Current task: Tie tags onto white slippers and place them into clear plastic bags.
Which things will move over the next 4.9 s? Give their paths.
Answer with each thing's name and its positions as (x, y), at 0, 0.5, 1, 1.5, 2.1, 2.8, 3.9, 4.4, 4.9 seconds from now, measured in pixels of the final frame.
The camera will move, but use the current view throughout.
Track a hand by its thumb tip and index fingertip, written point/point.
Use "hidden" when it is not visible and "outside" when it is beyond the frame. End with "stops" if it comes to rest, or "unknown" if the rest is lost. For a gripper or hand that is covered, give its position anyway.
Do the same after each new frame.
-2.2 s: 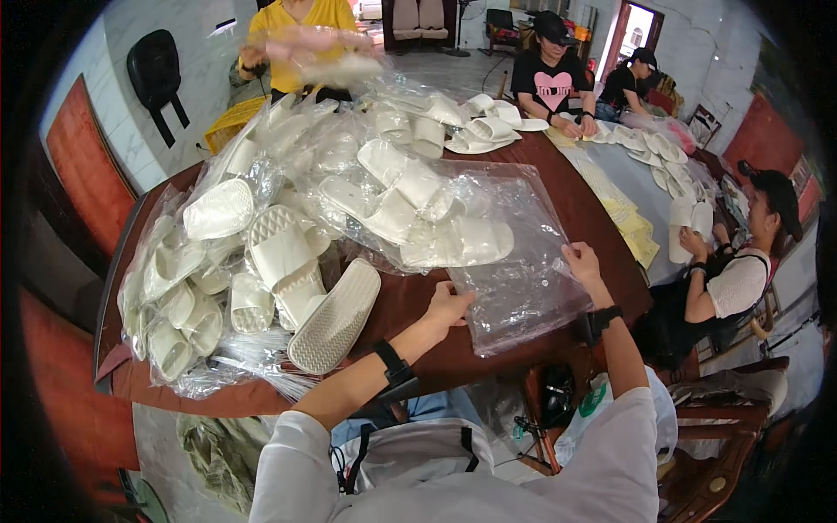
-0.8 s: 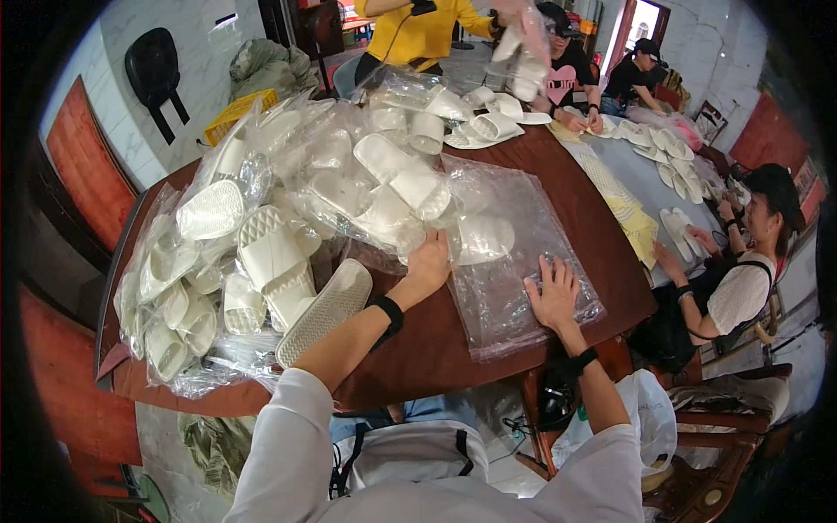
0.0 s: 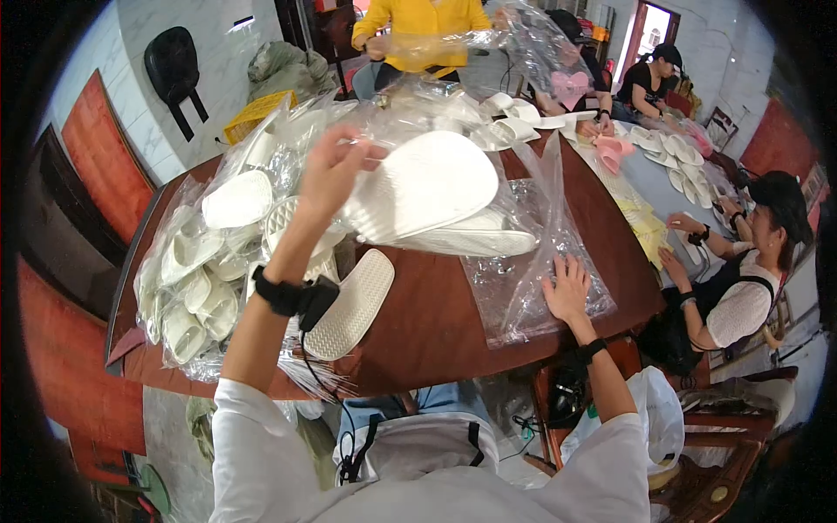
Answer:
white slipper: (425, 186) (278, 281) (304, 288) (360, 241) (323, 237) (302, 203) (320, 240) stops
white slipper: (458, 238) (352, 295) (384, 296) (352, 196) (359, 180) (366, 188) (365, 197) stops
clear plastic bag: (425, 196) (312, 278) (323, 284) (327, 208) (326, 191) (307, 140) (228, 268) (407, 342) (424, 350)
left hand: (365, 140)/(363, 141) (199, 223)/(207, 225) (221, 219)/(223, 218) (246, 172)/(267, 160) (273, 137)/(287, 125) (217, 82)/(226, 70) (110, 250)/(98, 218) (336, 259)/(349, 237) (443, 299)/(454, 280)
right hand: (542, 275)/(559, 255) (542, 276)/(558, 253) (457, 335)/(465, 266) (392, 282)/(403, 247) (362, 311)/(369, 273) (374, 290)/(387, 256) (387, 259)/(380, 240) (536, 371)/(533, 375) (489, 282)/(485, 270)

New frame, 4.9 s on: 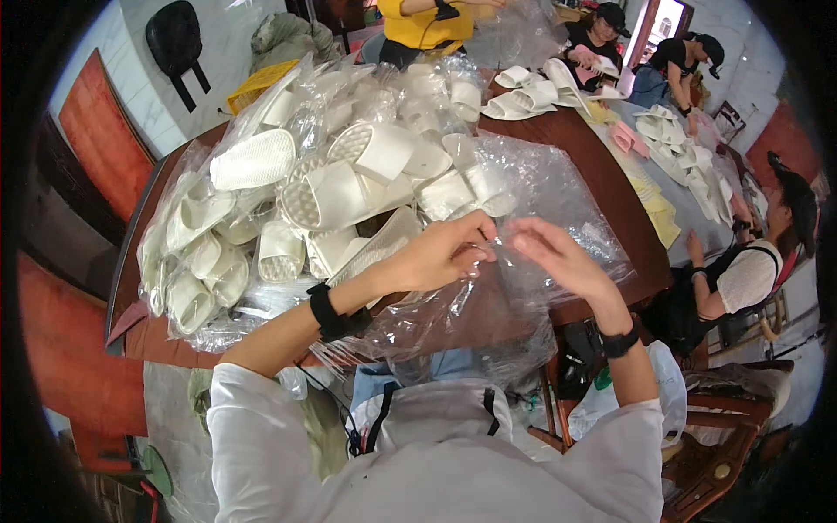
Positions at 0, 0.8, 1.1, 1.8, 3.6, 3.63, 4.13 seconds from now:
clear plastic bag: (458, 307) (468, 301) (470, 304) (491, 293) (549, 231) (549, 231) (541, 236)
left hand: (475, 256)/(486, 237) (398, 276)/(392, 274) (387, 277)/(383, 277) (420, 248)/(413, 255) (508, 212)/(488, 199) (505, 211)/(485, 199) (514, 245)/(475, 218)
right hand: (520, 240)/(514, 229) (548, 275)/(542, 279) (558, 309)/(558, 313) (448, 378)/(462, 353) (592, 203)/(611, 198) (588, 204)/(610, 199) (569, 208)/(592, 193)

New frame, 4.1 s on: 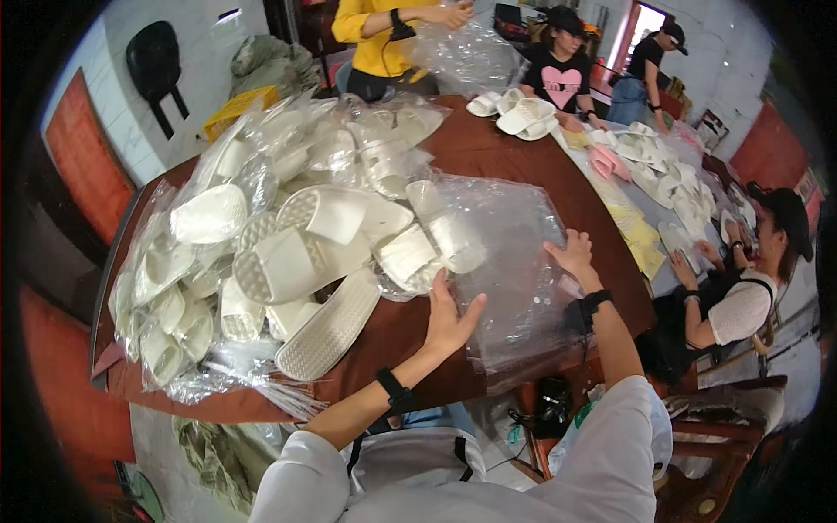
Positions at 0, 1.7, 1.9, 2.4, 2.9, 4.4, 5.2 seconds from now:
white slipper: (298, 263) (291, 340) (357, 401) (388, 383) (382, 377) (386, 372) (389, 380)
white slipper: (343, 214) (347, 269) (431, 349) (452, 351) (450, 348) (448, 347) (449, 354)
left hand: (480, 299)/(439, 269) (247, 312)/(235, 280) (350, 336)/(356, 320) (386, 331)/(391, 310) (421, 387)/(427, 377) (451, 397)/(450, 392) (401, 381)/(384, 330)
right hand: (544, 247)/(570, 229) (378, 288)/(375, 263) (454, 371)/(452, 353) (460, 359)/(458, 350) (446, 398)/(458, 384) (461, 403)/(465, 399) (414, 378)/(429, 353)

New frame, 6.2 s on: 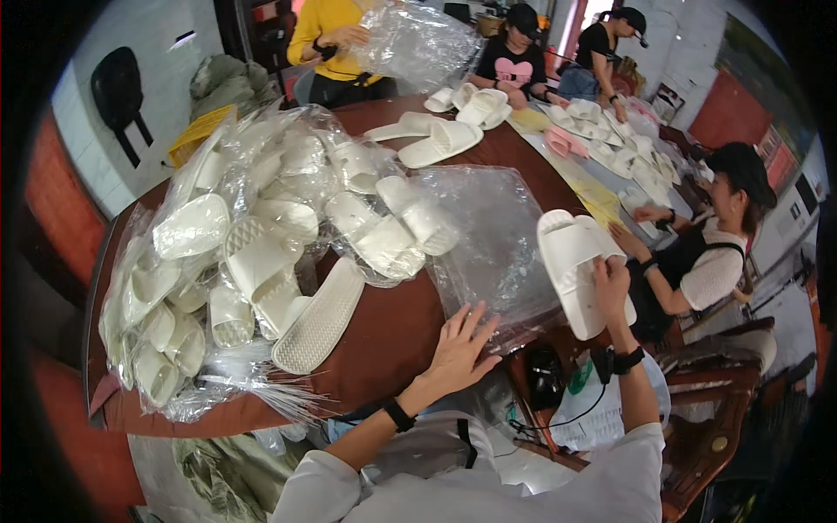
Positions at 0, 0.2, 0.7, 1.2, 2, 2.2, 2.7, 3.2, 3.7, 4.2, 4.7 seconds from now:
white slipper: (570, 272) (569, 245) (551, 239) (541, 242) stops
white slipper: (604, 268) (597, 243) (577, 227) (570, 237) stops
white slipper: (267, 272) (267, 272) (267, 272) (267, 272) (267, 272) (272, 288) (316, 371) (327, 371) (329, 372) (336, 384) (336, 385)
white slipper: (319, 318) (319, 318) (319, 318) (319, 318) (314, 311) (318, 326) (389, 332) (401, 352) (389, 355) (384, 367) (364, 367)
left hand: (496, 357)/(495, 319) (492, 354)/(490, 317) (497, 349)/(491, 315) (276, 340)/(277, 325) (276, 304)/(270, 297) (280, 318)/(276, 303) (313, 387)/(313, 374) (318, 388)/(299, 364) (358, 310)/(353, 289) (367, 316)/(367, 305) (373, 311)/(375, 303)
right hand: (598, 256)/(603, 274) (590, 227)/(597, 243) (571, 234)/(581, 224) (400, 332)/(387, 312) (357, 316)/(321, 279) (348, 325)/(316, 284) (417, 326)/(412, 316) (427, 343)/(427, 333) (415, 349)/(425, 329) (412, 361)/(416, 318) (388, 303)/(380, 285)

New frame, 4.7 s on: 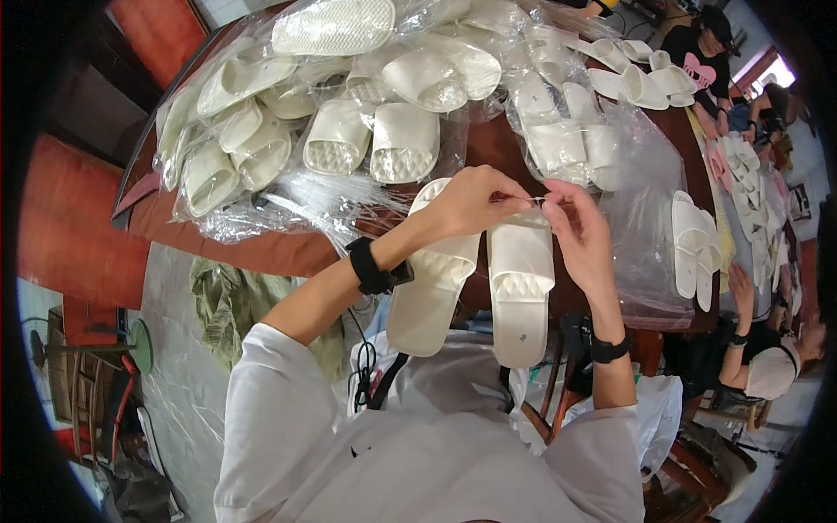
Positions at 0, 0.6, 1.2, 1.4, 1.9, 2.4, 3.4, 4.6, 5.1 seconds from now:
white slipper: (521, 281) (521, 281) (513, 275) (515, 275) (517, 251) stops
thin plastic tag tie: hidden (464, 289) (469, 289) (469, 284) (471, 281) (481, 289) (472, 294) stops
left hand: (525, 208)/(527, 200) (476, 191)/(482, 167) (432, 294)/(438, 282) (433, 264)/(445, 259) (453, 290)/(458, 287) (472, 304)/(479, 292) (467, 305)/(463, 309) stops
right hand: (548, 209)/(548, 184) (465, 306)/(474, 301) (507, 323)/(503, 319) (509, 324)/(508, 322) (506, 277)/(506, 261) (493, 298)/(496, 291) (483, 307)/(487, 299) (478, 308)/(478, 302) (478, 307)/(477, 305)

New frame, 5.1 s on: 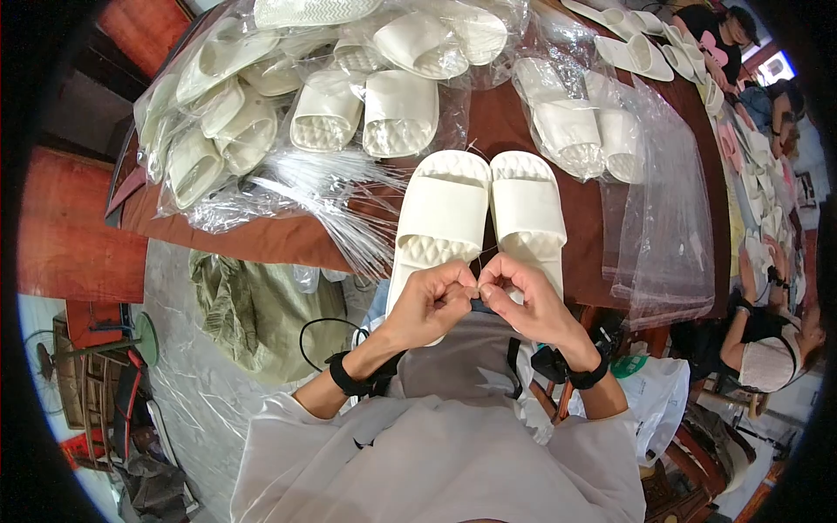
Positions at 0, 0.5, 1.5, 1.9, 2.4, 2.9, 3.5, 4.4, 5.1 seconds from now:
white slipper: (439, 241) (439, 241) (439, 241) (439, 241) (439, 241) (458, 250) (706, 254) (713, 242) (713, 242)
white slipper: (528, 231) (528, 231) (528, 231) (528, 231) (528, 231) (540, 234) (740, 239) (738, 255) (738, 255)
thin plastic tag tie: (477, 281) (479, 278) (475, 272) (474, 279) (108, 314) (385, 210) (391, 208) (367, 371) hidden
left hand: (469, 294)/(473, 296) (475, 291)/(473, 292) (470, 282)/(471, 289) (418, 290)/(432, 289) (138, 308)/(140, 298) (367, 211)/(372, 203) (381, 223)/(386, 198) (322, 341)/(341, 349) (300, 227)/(286, 194)
right hand: (485, 292)/(484, 289) (485, 290)/(487, 280) (483, 281)/(482, 271) (512, 270)/(505, 266) (481, 300)/(491, 275) (478, 245)/(498, 240) (735, 262)/(735, 248) (544, 299)/(558, 228) (396, 309)/(394, 311)

